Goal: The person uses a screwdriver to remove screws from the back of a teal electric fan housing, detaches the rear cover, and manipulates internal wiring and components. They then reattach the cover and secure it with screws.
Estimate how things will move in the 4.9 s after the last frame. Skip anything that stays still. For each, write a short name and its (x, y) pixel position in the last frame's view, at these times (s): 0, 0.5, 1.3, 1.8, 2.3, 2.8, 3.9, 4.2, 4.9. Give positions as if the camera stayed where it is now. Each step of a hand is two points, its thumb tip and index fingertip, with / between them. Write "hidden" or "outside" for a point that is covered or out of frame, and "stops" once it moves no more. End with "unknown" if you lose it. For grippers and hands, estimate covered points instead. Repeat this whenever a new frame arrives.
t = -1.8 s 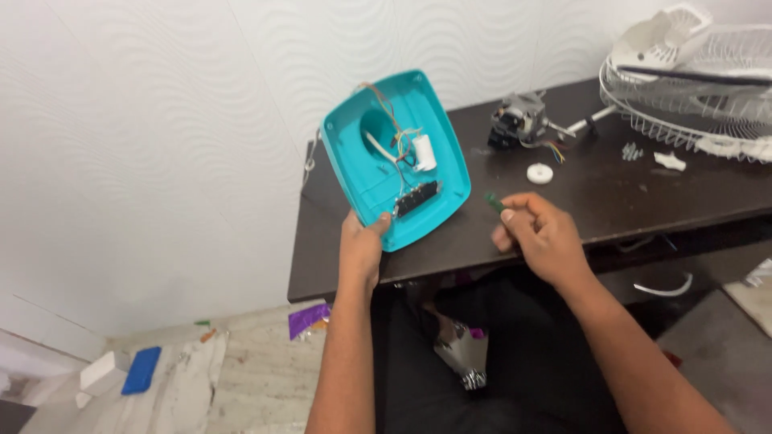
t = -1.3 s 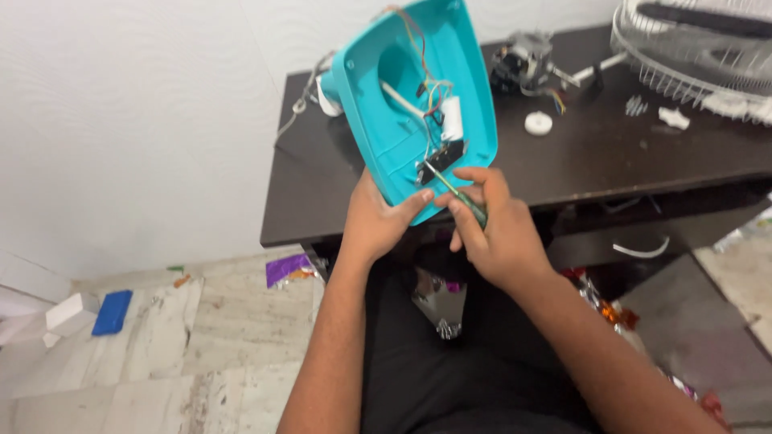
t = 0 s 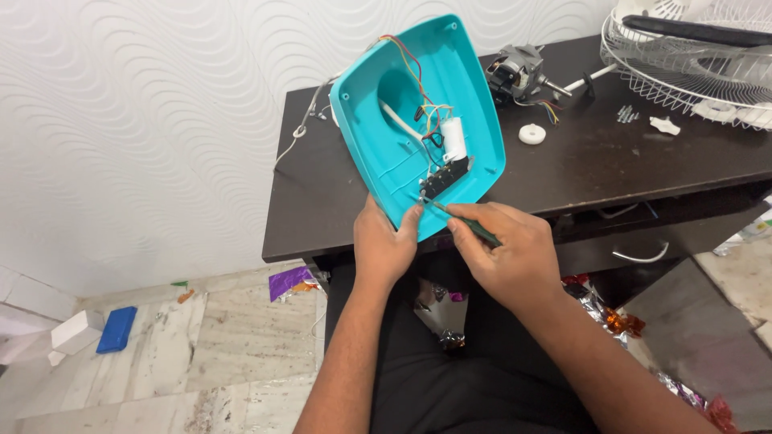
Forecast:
teal fan base housing: (417, 124) (411, 119) (407, 92) (402, 86) (386, 82) (381, 83) (386, 74) (386, 77) (381, 80)
green screwdriver: (464, 221) (453, 214) (438, 166) (431, 147) (409, 152) (405, 155) (412, 151) stops
black switch block with white buttons: (445, 177) (437, 174) (423, 143) (415, 128) (402, 127) stops
white cylindrical capacitor: (454, 137) (445, 134) (436, 107) (434, 94) (414, 96) (412, 96) (417, 89) (416, 90) (410, 93)
left hand: (416, 209)/(398, 192) (404, 205)/(391, 184) (388, 163)/(373, 136) (380, 147)/(366, 121) (371, 147)/(362, 118) (372, 149)/(366, 120) (374, 146)/(365, 119) (374, 143)/(366, 118) (378, 148)/(368, 119)
right hand: (453, 225)/(452, 208) (449, 211)/(443, 222) (428, 168)/(440, 167) (419, 140)/(425, 155) (400, 155)/(410, 147) (400, 163)/(406, 154) (403, 154)/(414, 151) (404, 154)/(413, 143) (402, 157)/(409, 149)

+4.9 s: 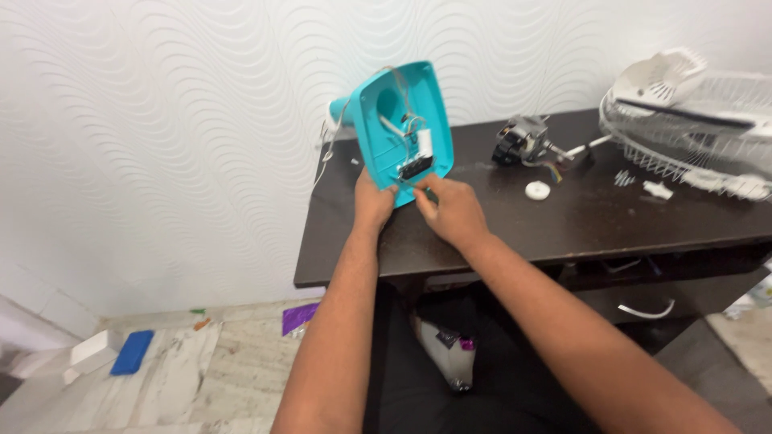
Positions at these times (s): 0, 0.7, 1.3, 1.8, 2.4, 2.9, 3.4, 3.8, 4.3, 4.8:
teal fan base housing: (401, 130) (402, 130) (404, 128) (405, 128) (405, 128) (405, 130) (405, 127) (408, 129) (417, 129) (424, 128)
green screwdriver: (423, 192) (429, 189) (428, 191) (432, 189) (435, 188) (434, 187) (450, 178) (436, 193) hidden hidden
black switch block with white buttons: (415, 166) (418, 166) (417, 167) (417, 166) (417, 165) (417, 166) (417, 164) (419, 167) (427, 169) (430, 170)
white cylindrical capacitor: (425, 142) (426, 141) (427, 143) (427, 142) (427, 142) (427, 142) (427, 141) (430, 143) (439, 146) (445, 149)
left hand: (395, 186)/(388, 161) (406, 181)/(393, 162) (406, 181)/(390, 160) (406, 181)/(389, 161) (406, 180)/(391, 161) (406, 180)/(391, 165) (407, 180)/(391, 162) (408, 180)/(392, 164) (417, 185)/(399, 167) (417, 187)/(403, 167)
right hand: (415, 193)/(420, 187) (420, 187)/(426, 185) (419, 191)/(426, 186) (422, 190)/(426, 184) (425, 187)/(431, 182) (427, 184)/(431, 183) (450, 174)/(448, 173) (438, 197)/(440, 189) (421, 186)/(426, 179) (419, 187)/(426, 185)

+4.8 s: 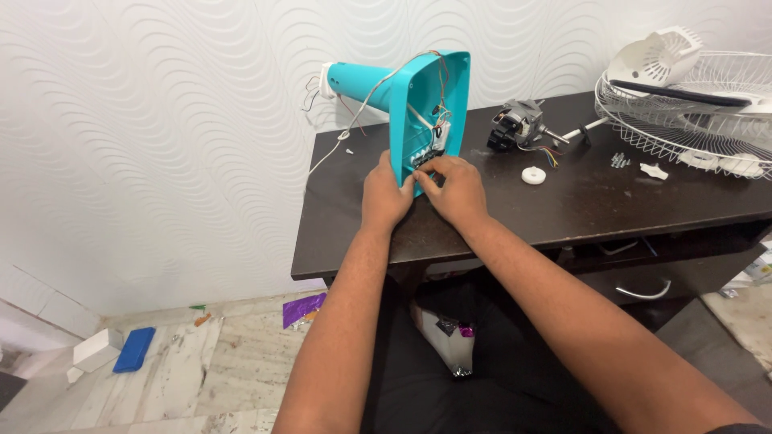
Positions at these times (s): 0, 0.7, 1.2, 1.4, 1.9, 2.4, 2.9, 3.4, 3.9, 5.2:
white cylindrical capacitor: (442, 135) (445, 134) (463, 145) (462, 144) (460, 145) (463, 145) (460, 145) stops
right hand: (416, 175)/(423, 172) (419, 168)/(427, 172) (420, 172)/(429, 172) (419, 172)/(429, 172) (420, 175)/(428, 172) (421, 178)/(428, 172) (418, 174)/(425, 174) (420, 177)/(427, 177) (423, 176)/(430, 174) (452, 215)/(453, 212)

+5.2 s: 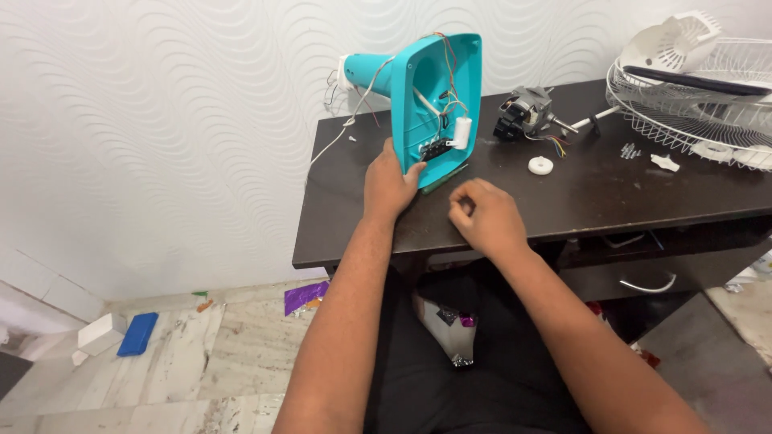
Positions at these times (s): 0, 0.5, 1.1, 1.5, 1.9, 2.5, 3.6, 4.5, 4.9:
teal fan base housing: (427, 104) (428, 104) (431, 98) (422, 100) (421, 104) (421, 104) (420, 104) (416, 98) (413, 96)
white cylindrical capacitor: (462, 133) (461, 132) (463, 122) (459, 122) (458, 124) (459, 124) (457, 125) (455, 119) (452, 118)
right hand: (456, 207)/(457, 203) (551, 200)/(554, 195) (563, 227)/(577, 224) (537, 235)/(571, 205) (540, 208)/(578, 185) (566, 181)/(604, 158) (573, 167)/(599, 153) (577, 171)/(589, 160) (734, 217)/outside

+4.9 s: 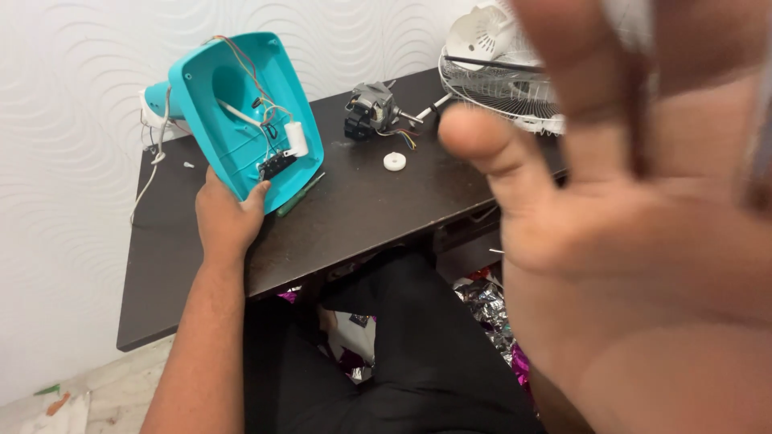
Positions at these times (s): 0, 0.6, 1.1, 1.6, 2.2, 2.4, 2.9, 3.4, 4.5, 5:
teal fan base housing: (244, 121) (247, 115) (248, 133) (254, 129) (258, 137) (264, 138) (273, 140) (277, 141) (275, 139) (265, 109)
black switch block with white buttons: (276, 164) (279, 159) (276, 175) (281, 171) (282, 175) (286, 177) (297, 179) (300, 176) (294, 181) (285, 157)
white cylindrical capacitor: (296, 137) (299, 134) (297, 149) (301, 146) (301, 151) (305, 151) (323, 137) (314, 146) (307, 143) (301, 121)
left hand: (266, 185)/(235, 164) (266, 178)/(232, 151) (266, 190)/(227, 163) (270, 192)/(235, 172) (270, 194)/(242, 178) (272, 197)/(245, 175) (275, 199)/(256, 178) (277, 199)/(259, 178) (277, 199)/(258, 179) (260, 172)/(234, 147)
right hand: (503, 237)/(502, 97) (493, 303)/(495, 266) (491, 234)/(500, 193) (490, 227)/(531, 103) (318, 172)/(329, 144) (318, 177)/(332, 141) (322, 158)/(336, 144) (327, 155)/(333, 156) (305, 197)/(293, 169) (299, 172)/(290, 147)

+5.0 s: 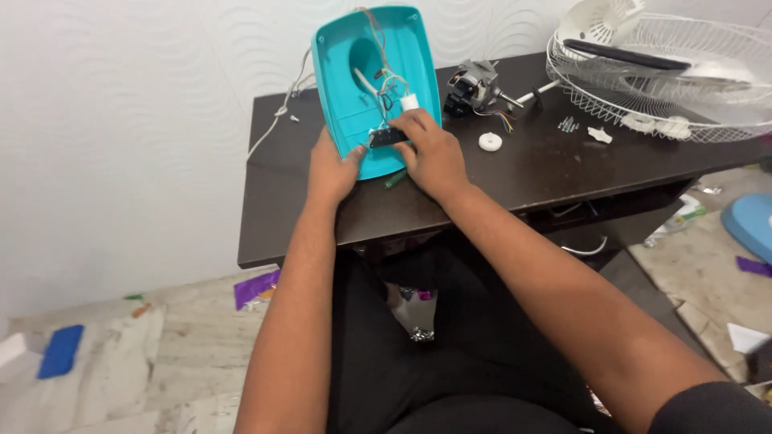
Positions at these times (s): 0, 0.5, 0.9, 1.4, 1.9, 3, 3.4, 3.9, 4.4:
teal fan base housing: (375, 90) (359, 92) stops
black switch block with white buttons: (388, 136) (366, 40) (348, 64) (390, 132) (394, 133) (382, 136) stops
white cylindrical capacitor: (409, 104) (377, 66) (351, 34) (403, 106) (398, 114) (380, 120) stops
left hand: (361, 149)/(342, 123) (337, 71)/(304, 39) (352, 81)/(333, 48) (381, 134)/(369, 100) (378, 135)/(369, 115) (367, 142)/(356, 131) (372, 146)/(358, 137) (376, 148)/(357, 134) (381, 155)/(356, 135)
right hand: (398, 152)/(394, 127) (367, 53)/(367, 26) (355, 68)/(353, 59) (406, 129)/(395, 140) (410, 135)/(404, 128) (401, 136)/(389, 126) (399, 133)/(391, 125) (389, 144)/(393, 125) (395, 151)/(394, 130)

